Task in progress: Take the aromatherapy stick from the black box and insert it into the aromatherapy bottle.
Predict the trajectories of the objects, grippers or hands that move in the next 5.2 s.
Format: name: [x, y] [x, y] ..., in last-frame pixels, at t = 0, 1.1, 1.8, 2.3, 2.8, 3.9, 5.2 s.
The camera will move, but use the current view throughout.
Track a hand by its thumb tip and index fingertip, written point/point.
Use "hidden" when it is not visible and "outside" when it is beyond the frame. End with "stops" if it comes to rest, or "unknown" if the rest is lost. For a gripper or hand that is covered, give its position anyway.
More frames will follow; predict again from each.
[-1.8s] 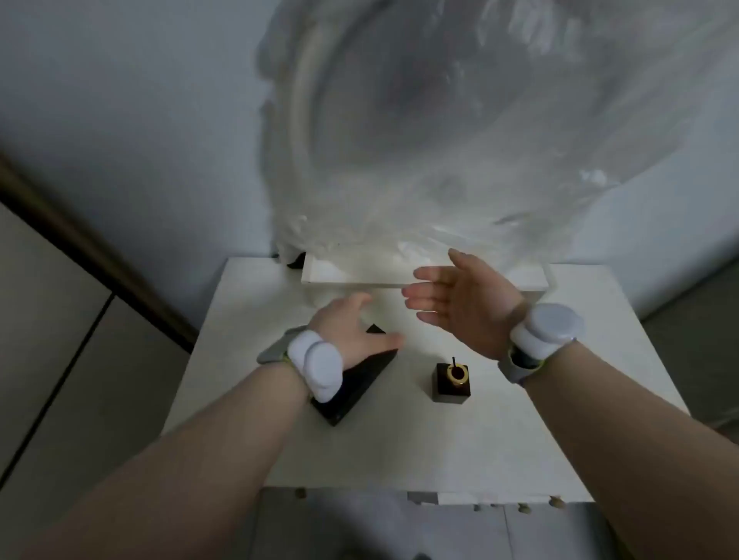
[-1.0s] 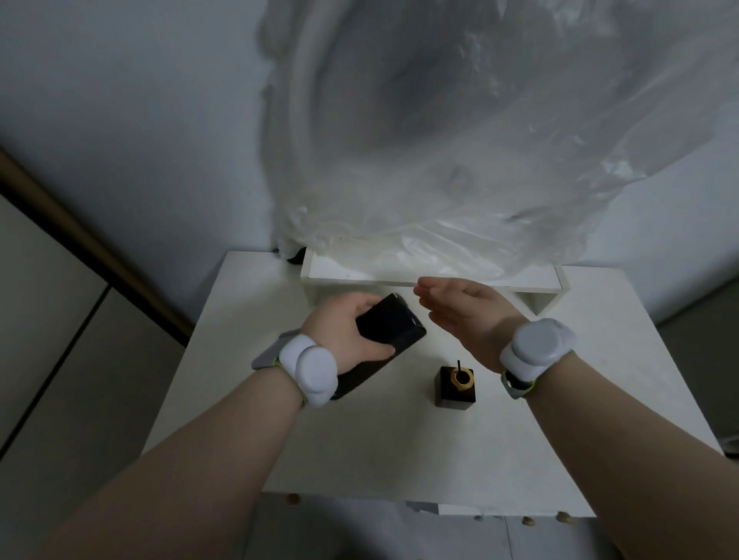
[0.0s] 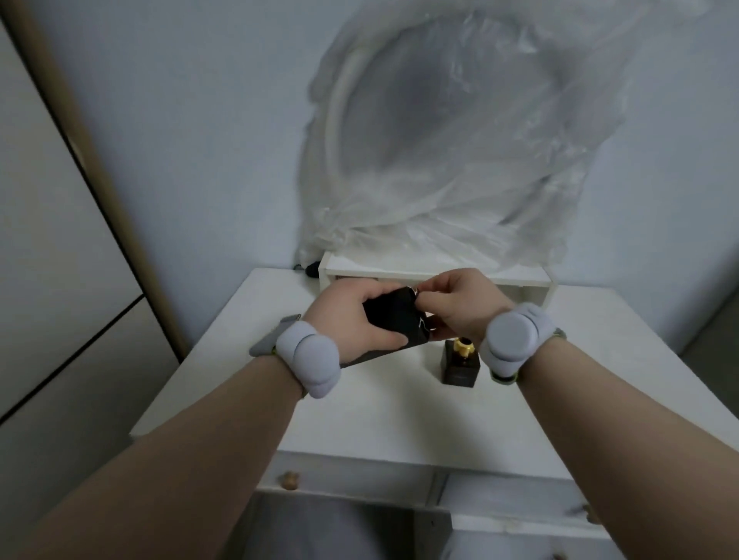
long black cardboard box: [387, 320] [391, 382] [372, 354] [354, 316] [353, 340] [362, 357] [383, 343]
thin black reed stick: hidden hidden hidden [436, 375] [441, 402] [438, 376] [497, 339]
left hand: [408, 338]/[415, 290] [408, 394]/[419, 309] [383, 358]/[398, 290] [383, 331]/[432, 282] [395, 355]/[432, 318] [386, 356]/[427, 304] [389, 355]/[395, 285]
right hand: [416, 304]/[405, 305] [424, 335]/[418, 346] [430, 344]/[439, 314] [456, 327]/[438, 321] [442, 362]/[427, 348] [431, 346]/[430, 356] [516, 294]/[513, 303]

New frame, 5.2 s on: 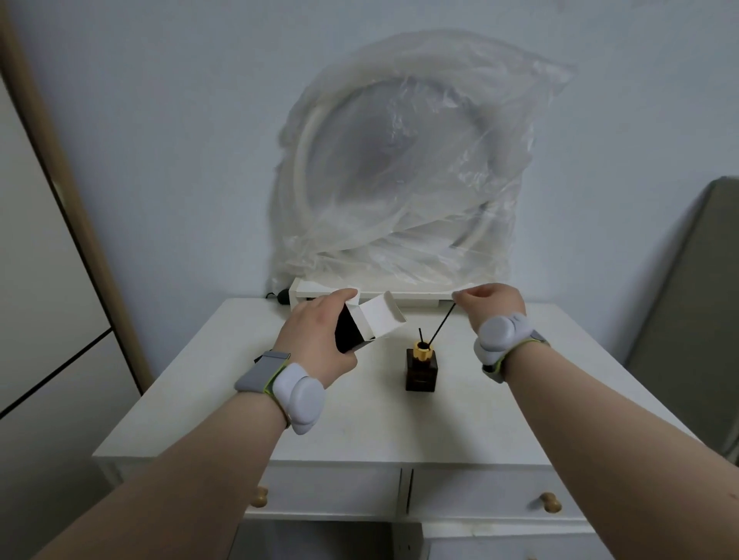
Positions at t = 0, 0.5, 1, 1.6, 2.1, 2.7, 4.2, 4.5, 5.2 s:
long black cardboard box: [342, 331] [305, 289] [313, 310] [316, 316] [328, 329] [345, 324] [315, 295] [314, 285] [319, 293]
thin black reed stick: hidden hidden hidden hidden [399, 319] [467, 340] hidden hidden hidden
left hand: [351, 350]/[354, 288] [338, 321]/[375, 270] [342, 335]/[392, 306] [342, 350]/[395, 306] [350, 332]/[367, 275] [353, 340]/[344, 282] [332, 333]/[389, 292] [348, 329]/[399, 302] [337, 333]/[393, 299]
right hand: [460, 294]/[460, 304] [396, 346]/[380, 343] [385, 322]/[371, 332] [375, 343]/[374, 350] [433, 325]/[432, 330] [503, 336]/[506, 342] [365, 315]/[383, 323] unknown

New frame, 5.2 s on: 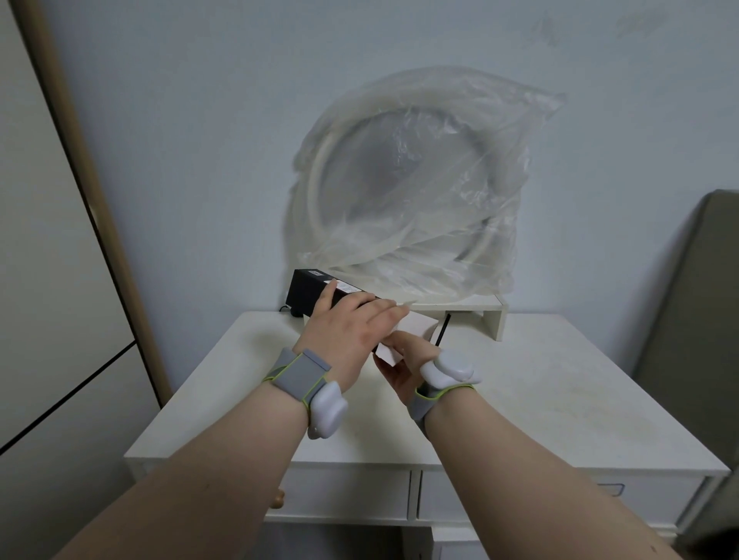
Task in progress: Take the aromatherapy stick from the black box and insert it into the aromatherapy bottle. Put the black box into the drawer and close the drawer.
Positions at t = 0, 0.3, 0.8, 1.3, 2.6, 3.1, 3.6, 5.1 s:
long black cardboard box: [333, 304] [326, 305] [362, 328] [355, 365] [358, 361] [361, 369] [359, 369] [356, 375]
thin black reed stick: hidden [385, 339] [402, 311] [475, 333] hidden hidden hidden hidden
left hand: [350, 339]/[401, 308] [344, 326]/[394, 290] [372, 341]/[364, 286] [372, 341]/[345, 297] [375, 341]/[343, 285] [381, 349]/[364, 305] [378, 346]/[351, 301] [387, 356]/[359, 289]
right hand: [380, 341]/[385, 337] [393, 351]/[395, 350] [437, 318]/[437, 321] [512, 328]/[512, 322] [384, 317]/[386, 314] [387, 324]/[384, 310] [385, 323]/[378, 308] [368, 324]/[380, 321]

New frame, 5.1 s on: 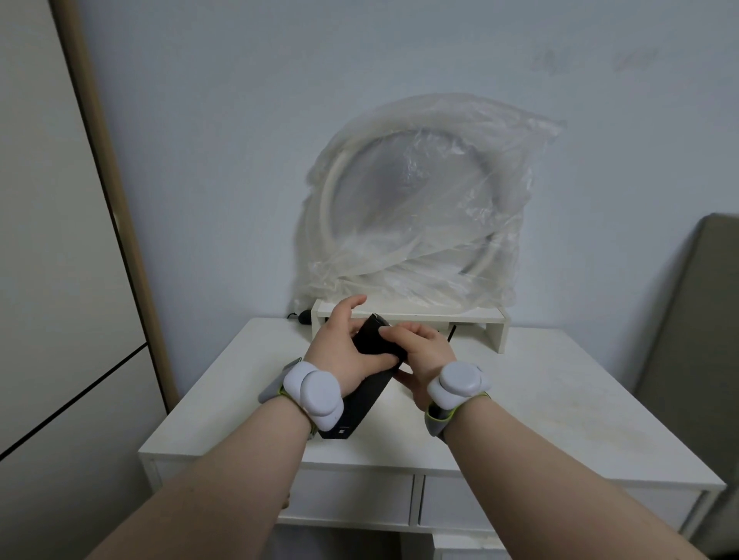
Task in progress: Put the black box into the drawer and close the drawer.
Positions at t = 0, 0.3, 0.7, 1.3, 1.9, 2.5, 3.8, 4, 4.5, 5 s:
long black cardboard box: [365, 379] [368, 360] [353, 375] [324, 438] [320, 425] [319, 429] [303, 482] [294, 485] [290, 490] [290, 509]
white drawer with wooden knob: [297, 494] [297, 494] [297, 494] [297, 494] [297, 494] [282, 498] outside stops
left hand: [395, 361]/[369, 297] [361, 387]/[340, 319] [332, 393]/[298, 329] [295, 450]/[263, 396] [277, 480]/[280, 494] [267, 481]/[284, 498] outside [219, 513]/[237, 548] [191, 434]/[225, 484] [221, 426]/[232, 495]
right hand: [378, 331]/[389, 328] [399, 330]/[404, 331] [399, 355]/[397, 359] [376, 416]/[374, 419] [374, 414]/[369, 415] [373, 417]/[368, 418] [368, 453]/[362, 460] [360, 455]/[356, 464] [351, 463]/[351, 473] [353, 480]/[348, 493]

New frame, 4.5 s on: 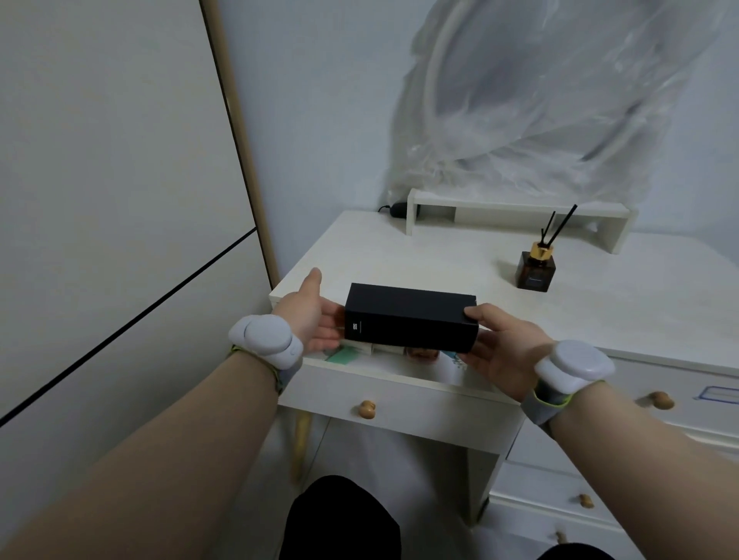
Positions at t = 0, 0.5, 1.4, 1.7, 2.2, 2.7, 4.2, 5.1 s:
long black cardboard box: [411, 318] [404, 341] [401, 362] [402, 361] [403, 364] [403, 364] [403, 364] hidden
white drawer with wooden knob: [369, 402] [369, 402] [369, 402] [369, 402] [369, 402] [369, 402] [386, 360] [393, 343]
left hand: [321, 271]/[348, 316] [340, 274]/[347, 335] [361, 293]/[348, 354] [359, 290]/[351, 352] [348, 274]/[354, 319] [385, 340]/[381, 289] [407, 339]/[403, 280] [408, 324]/[403, 269]
right hand: [461, 313]/[460, 321] [458, 332]/[452, 342] [452, 338]/[447, 372] [455, 332]/[450, 367] [471, 300]/[451, 318] [421, 352]/[428, 302] [425, 345]/[436, 288] [428, 328]/[440, 277]

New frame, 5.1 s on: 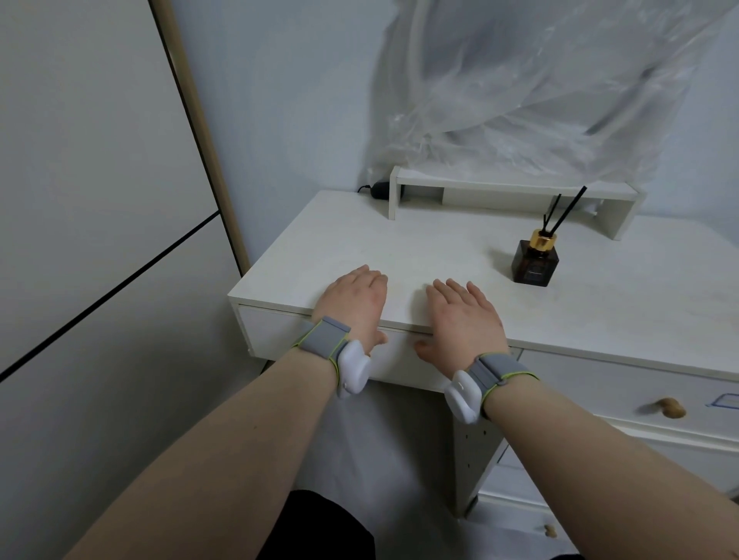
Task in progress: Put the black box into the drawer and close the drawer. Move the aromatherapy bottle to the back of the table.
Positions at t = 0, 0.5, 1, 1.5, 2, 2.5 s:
dark aromatherapy bottle with gold collar: [536, 261] [536, 261] [536, 261] [536, 261] [538, 262] [593, 220]
white drawer with wooden knob: [374, 351] [391, 349] [391, 349] [391, 349] [391, 349] hidden
left hand: [392, 328]/[385, 263] [462, 278]/[447, 254] [531, 250]/[512, 227] [532, 270]/[510, 234] [528, 268]/[524, 243] [582, 226]/[577, 206]
right hand: [415, 333]/[429, 273] [461, 260]/[459, 253] [566, 245]/[567, 239] [549, 270]/[560, 241] [549, 269]/[550, 246] [606, 227]/[602, 210]

